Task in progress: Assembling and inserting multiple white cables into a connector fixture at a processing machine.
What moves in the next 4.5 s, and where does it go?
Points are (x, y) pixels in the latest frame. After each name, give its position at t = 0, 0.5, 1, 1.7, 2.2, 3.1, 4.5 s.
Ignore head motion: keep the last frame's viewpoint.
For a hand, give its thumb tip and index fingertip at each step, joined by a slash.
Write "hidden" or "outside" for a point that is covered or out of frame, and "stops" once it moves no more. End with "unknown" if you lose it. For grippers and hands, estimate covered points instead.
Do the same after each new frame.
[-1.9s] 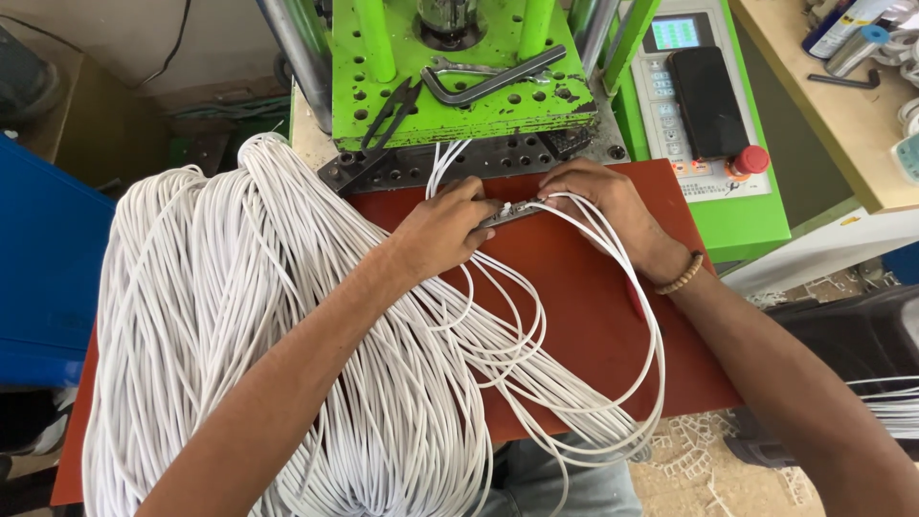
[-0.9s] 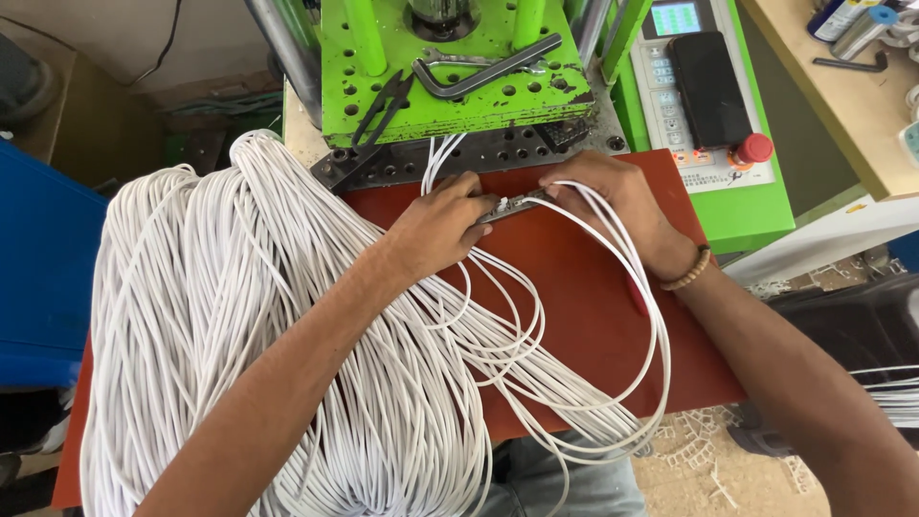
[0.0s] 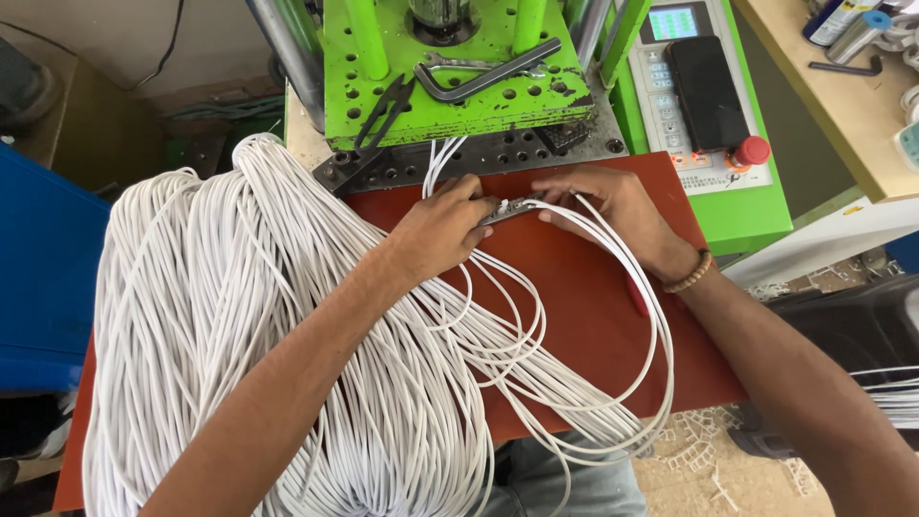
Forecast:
left hand: (489, 235)/(491, 213) (490, 235)/(492, 211) (488, 236)/(490, 212) (488, 240)/(492, 217) (486, 242)/(487, 219) (490, 241)/(491, 215) (497, 207)/(491, 175)
right hand: (547, 218)/(538, 185) (570, 195)/(558, 185) (568, 188)/(561, 177) (556, 204)/(531, 178) (532, 207)/(513, 188) (579, 228)/(575, 204) (562, 139)/(539, 116)

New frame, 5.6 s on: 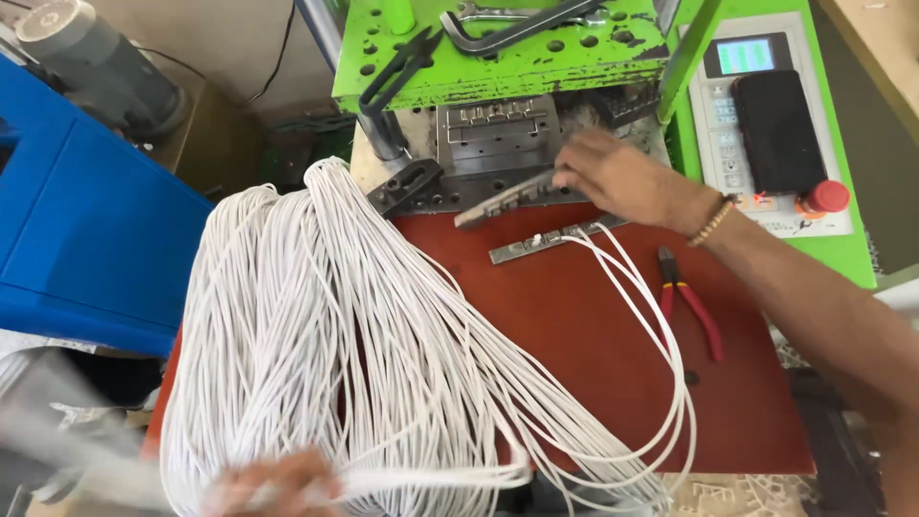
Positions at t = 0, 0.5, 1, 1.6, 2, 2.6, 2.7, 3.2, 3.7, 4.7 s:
slotted metal fixture bar: (554, 238) (554, 238) (554, 238) (539, 253) (539, 252) (541, 257) (545, 256) (556, 251) (553, 252) hidden
slotted metal fixture bar: (520, 194) (515, 238) stops
small bunch of white cables: (668, 337) (668, 337) (670, 365) (664, 363) (662, 362) (662, 372) (657, 371) (647, 375) (629, 354) (568, 275)
right hand: (558, 184)/(568, 173) (598, 217)/(587, 207) (613, 248)/(595, 208) (552, 266)/(550, 252) (553, 259)/(551, 252) (554, 274)/(545, 251) (579, 266)/(559, 234) (614, 262)/(605, 248) (621, 265)/(579, 240) (545, 127)/(547, 125)

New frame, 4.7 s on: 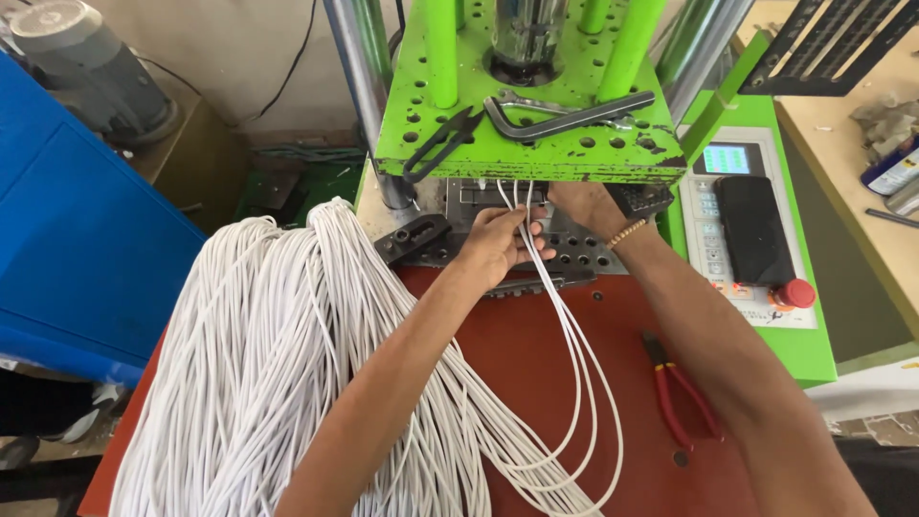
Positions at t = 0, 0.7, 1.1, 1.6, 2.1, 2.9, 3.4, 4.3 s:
small bunch of white cables: (572, 327) (577, 333) (580, 331) (584, 331) (581, 333) (580, 334) (587, 340) (582, 333)
left hand: (523, 203)/(544, 214) (526, 202)/(545, 215) (521, 199)/(544, 215) (516, 195)/(540, 216) (508, 194)/(534, 214) stops
right hand: (556, 182)/(557, 180) (562, 199)/(529, 175) (545, 203)/(514, 176) (529, 202)/(513, 178) (561, 203)/(528, 179) (570, 198)/(542, 171) (537, 213)/(509, 176) (539, 123)/(522, 120)

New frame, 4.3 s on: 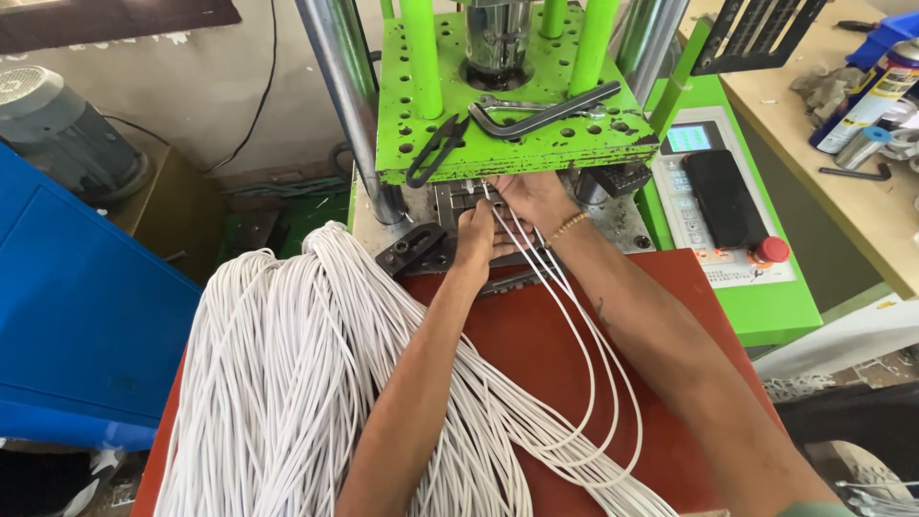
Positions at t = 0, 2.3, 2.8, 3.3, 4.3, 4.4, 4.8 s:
small bunch of white cables: (583, 326) (592, 353) stops
left hand: (488, 200)/(514, 218) outside unknown
right hand: (512, 134)/(495, 133) (657, 500)/(665, 468) (659, 493)/(674, 457) (667, 493)/(671, 467) outside outside outside

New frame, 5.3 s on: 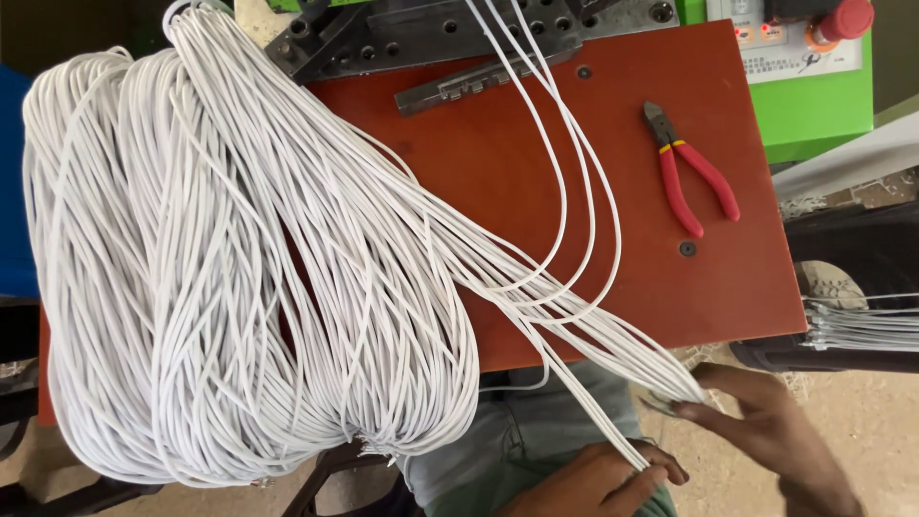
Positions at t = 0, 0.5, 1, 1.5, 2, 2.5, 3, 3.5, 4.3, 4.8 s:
slotted metal fixture bar: (484, 78) (484, 78) (484, 78) (484, 78) (484, 78) (484, 78) (484, 78) (484, 78) (508, 71) (519, 80)
small bunch of white cables: (589, 406) (590, 380) (609, 415) (656, 403) (534, 471) (531, 457) (535, 448) (694, 408) (715, 277) (735, 258)
left hand: (664, 475)/(676, 486) (650, 416)/(654, 401) (671, 486)/(681, 489) outside/(812, 498) (738, 495)/(721, 485) (660, 400)/(694, 416) (662, 367)/(686, 388) (636, 199)/(657, 203) (559, 140)/(521, 137) (466, 115)/(468, 87)
right hand: (684, 411)/(679, 394) (680, 420)/(674, 405) (693, 413)/(701, 376) (822, 488)/(797, 465) (780, 450)/(753, 413) (700, 334)/(646, 301) (727, 291)/(678, 247) (648, 256)/(637, 212) (624, 76)/(613, 68) (614, 86)/(613, 73)

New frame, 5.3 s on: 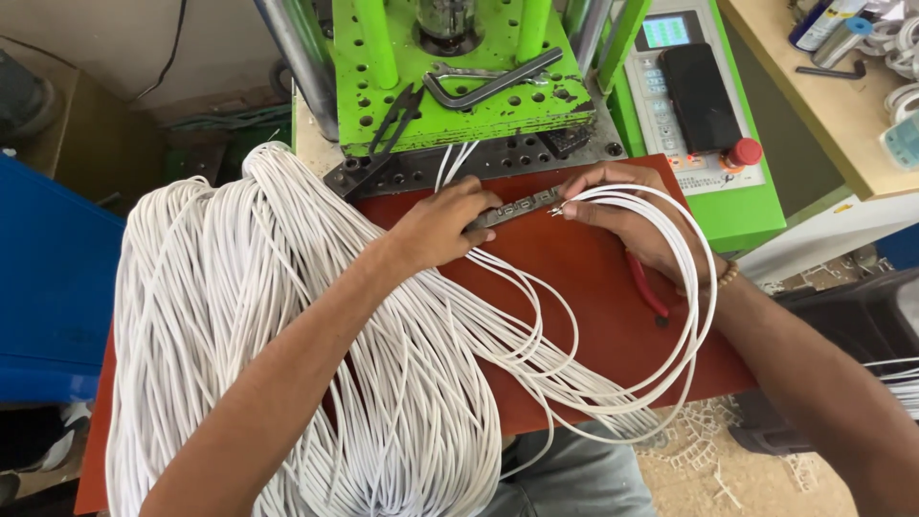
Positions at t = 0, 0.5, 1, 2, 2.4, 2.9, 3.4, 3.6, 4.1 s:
slotted metal fixture bar: (520, 207) (506, 213) (507, 213) (498, 220) (505, 217) (513, 211) (506, 213) (506, 215) (518, 209)
small bunch of white cables: (696, 323) (682, 321) (671, 323) (661, 335) (658, 332) (668, 321) (661, 324) stops
left hand: (491, 238)/(496, 207) (488, 240)/(493, 217) (504, 232)/(504, 219) (489, 241)/(480, 221) stops
right hand: (569, 210)/(569, 198) (540, 216)/(537, 188) (524, 223)/(523, 210) (527, 215)/(512, 203) (541, 212)/(524, 198) (551, 204)/(546, 188) (530, 207)/(533, 186) (529, 209)/(527, 190) (560, 201)/(552, 178)

